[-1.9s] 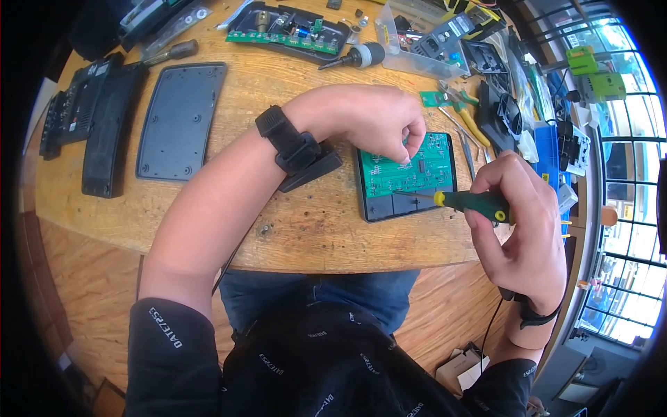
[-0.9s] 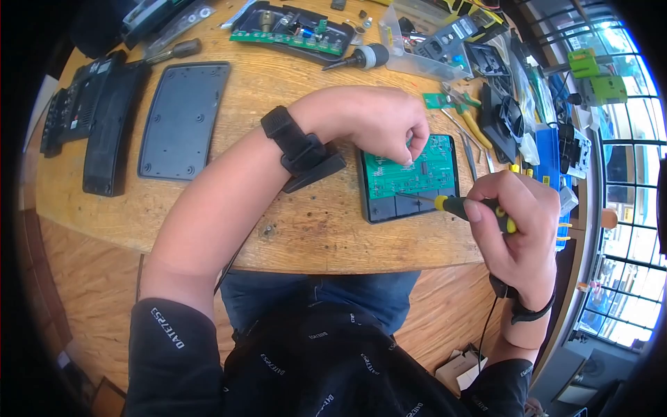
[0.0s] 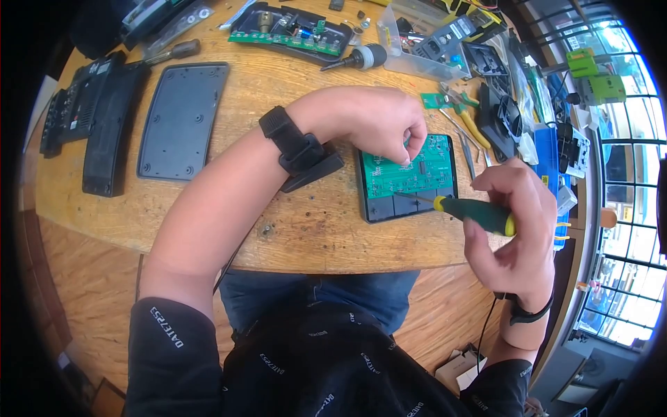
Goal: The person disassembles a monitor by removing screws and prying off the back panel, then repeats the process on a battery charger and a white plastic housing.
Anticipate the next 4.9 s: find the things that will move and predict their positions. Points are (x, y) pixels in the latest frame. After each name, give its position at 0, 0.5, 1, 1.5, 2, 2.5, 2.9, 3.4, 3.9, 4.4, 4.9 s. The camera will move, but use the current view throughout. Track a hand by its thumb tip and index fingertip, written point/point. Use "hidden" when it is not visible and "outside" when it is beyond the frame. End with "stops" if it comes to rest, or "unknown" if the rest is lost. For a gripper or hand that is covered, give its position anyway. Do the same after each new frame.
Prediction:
green and yellow screwdriver: (461, 208) (461, 208) (461, 208) (473, 209) (485, 201) (478, 212) (476, 213) (471, 212) (471, 212) (477, 212) (481, 221)
left hand: (401, 165)/(401, 157) (400, 165)/(400, 156) (400, 165)/(401, 157) (400, 166)/(400, 157) (396, 175)/(399, 174) (389, 180)/(395, 183) (388, 177)/(394, 178) (399, 181)/(399, 175) (402, 183)/(401, 175) (308, 112)/(305, 113) (182, 100)/(178, 97)
right hand: (470, 215)/(484, 193) (470, 213)/(481, 200) (474, 217)/(482, 200) (484, 206)/(495, 205) (497, 199)/(510, 199) (488, 206)/(501, 207) (484, 209)/(498, 208) (476, 208)/(496, 210) (478, 206)/(498, 208) (486, 201)/(504, 206) (488, 207)/(505, 214)

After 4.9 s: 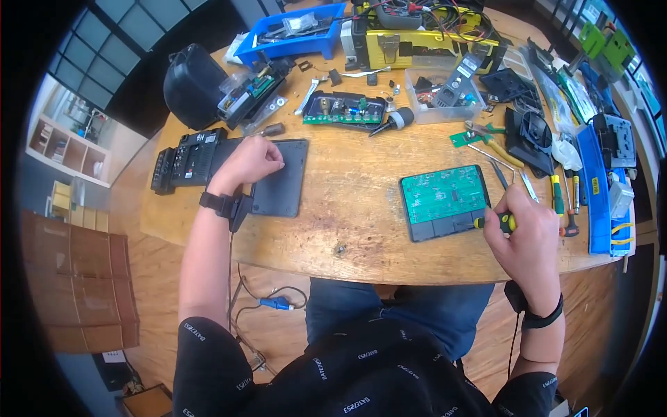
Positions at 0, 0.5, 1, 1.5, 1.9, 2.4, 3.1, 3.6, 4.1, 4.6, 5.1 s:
green and yellow screwdriver: (484, 223) (484, 226) (483, 229) (492, 240) (501, 239) (532, 240) (530, 248) (545, 250) (552, 249) stops
dark gray plastic back panel: (281, 181) (281, 181) (281, 181) (281, 181) (284, 172) (292, 168) (317, 173) (366, 171) (372, 173) (471, 189) (483, 198)
left hand: (278, 165)/(275, 163) (280, 165)/(278, 163) (354, 185)/(351, 185) (384, 194)/(371, 164) (301, 188)/(261, 160) (302, 189)/(269, 150) (318, 196)/(292, 153) (348, 201)/(335, 149) (352, 205)/(338, 153) (422, 226)/(430, 161) (446, 235)/(464, 175)
right hand: (488, 211)/(504, 214) (486, 217)/(503, 221) (485, 222)/(500, 225) (484, 230)/(500, 233) (492, 230)/(509, 235) (540, 235)/(548, 241) (539, 244)/(547, 249) (553, 246)/(559, 252) (547, 229)/(556, 247) stops

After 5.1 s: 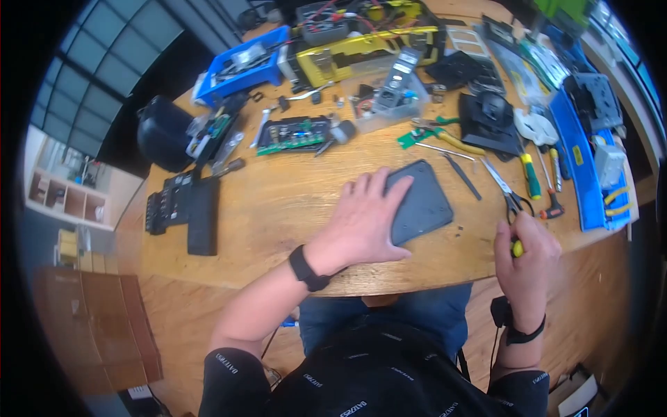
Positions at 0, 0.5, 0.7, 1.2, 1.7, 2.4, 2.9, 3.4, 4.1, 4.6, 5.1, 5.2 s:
green and yellow screwdriver: (516, 247) (514, 244) (513, 245) (513, 243) (514, 243) (511, 247) (523, 231) hidden hidden hidden hidden (418, 202)
dark gray plastic back panel: (409, 204) (348, 200) (278, 202) (236, 207) (230, 205) (229, 203) (222, 213) stops
black square monitor stand base: (488, 121) (488, 121) (488, 121) (488, 121) (488, 121) (488, 121) (488, 121) (485, 120) (482, 120) (401, 186) (364, 212) (373, 210)
left hand: (399, 242)/(406, 178) (353, 239)/(339, 176) (296, 237)/(267, 185) (255, 228)/(226, 201) (248, 219)/(220, 198) (244, 217)/(216, 193) (267, 222)/(244, 191) (313, 238)/(292, 185) (314, 238)/(294, 187) (313, 238)/(294, 186) (345, 247)/(328, 179) (353, 247)/(337, 177)
right hand: (501, 223)/(515, 241) (499, 220)/(513, 239) (497, 221)/(511, 240) (496, 220)/(511, 238) (498, 222)/(512, 239) (497, 226)/(509, 241) (501, 217)/(513, 220) (503, 137)/(501, 126) (503, 127)/(503, 122) (425, 204)/(420, 202) (373, 236)/(376, 231) (394, 209)/(393, 203)

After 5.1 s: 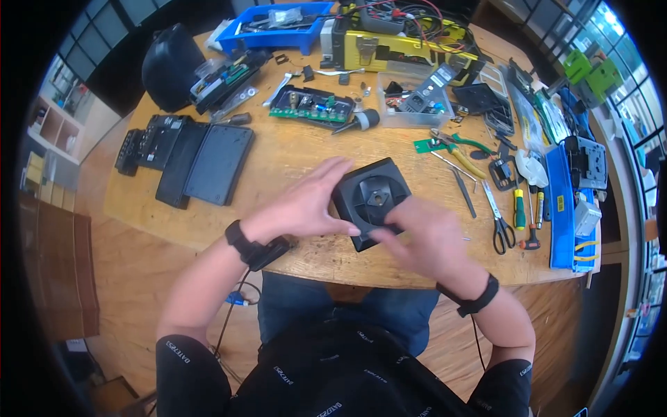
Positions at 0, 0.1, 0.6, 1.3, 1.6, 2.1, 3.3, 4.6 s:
green and yellow screwdriver: hidden (447, 202) (459, 170) (406, 165) (404, 166) (384, 166) (385, 160) (389, 155)
left hand: (348, 232)/(346, 160) (357, 233)/(356, 160) (365, 240)/(363, 168) (365, 240)/(363, 168) unknown
right hand: (390, 225)/(396, 221) (421, 204)/(424, 198) (450, 169)/(451, 150) (400, 165)/(405, 145) (397, 166)/(404, 145) (379, 170)/(367, 142) (389, 145)/(383, 123) (386, 146)/(383, 123)

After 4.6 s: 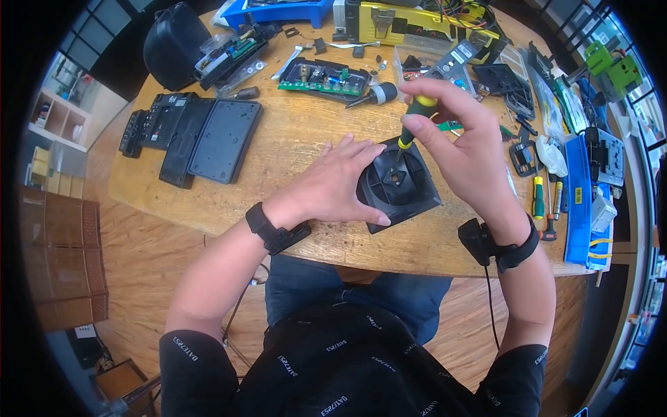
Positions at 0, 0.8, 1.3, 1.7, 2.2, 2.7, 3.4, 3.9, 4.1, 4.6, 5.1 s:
green and yellow screwdriver: (411, 129) (426, 156) (420, 149) (421, 157) (420, 157) (419, 158) (418, 158) (418, 150) (419, 156) (416, 150) (421, 152)
right hand: (407, 119)/(404, 94) (431, 150)/(432, 126) (417, 145)/(421, 121) (425, 165)/(419, 130) (422, 160)/(409, 119) (431, 158)/(418, 135) (427, 153)/(413, 132) (417, 147)/(409, 122) (425, 148)/(412, 125) (424, 140)/(413, 120) (423, 146)/(418, 121)

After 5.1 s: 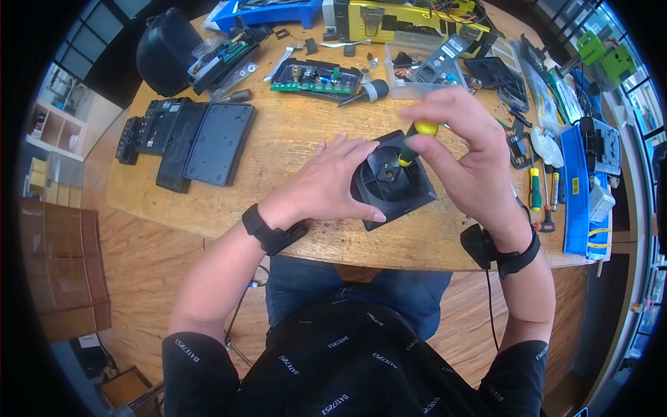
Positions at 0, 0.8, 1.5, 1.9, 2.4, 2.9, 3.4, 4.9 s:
green and yellow screwdriver: (412, 147) (416, 145) (417, 146) (420, 139) (413, 136) (420, 128) (422, 131) (476, 154)
right hand: (414, 140)/(407, 116) (416, 143)/(407, 119) (426, 143)/(406, 115) (423, 133)/(416, 104) (415, 131)/(411, 105) (423, 113)/(425, 87) (420, 115)/(427, 93) (472, 146)/(483, 122)

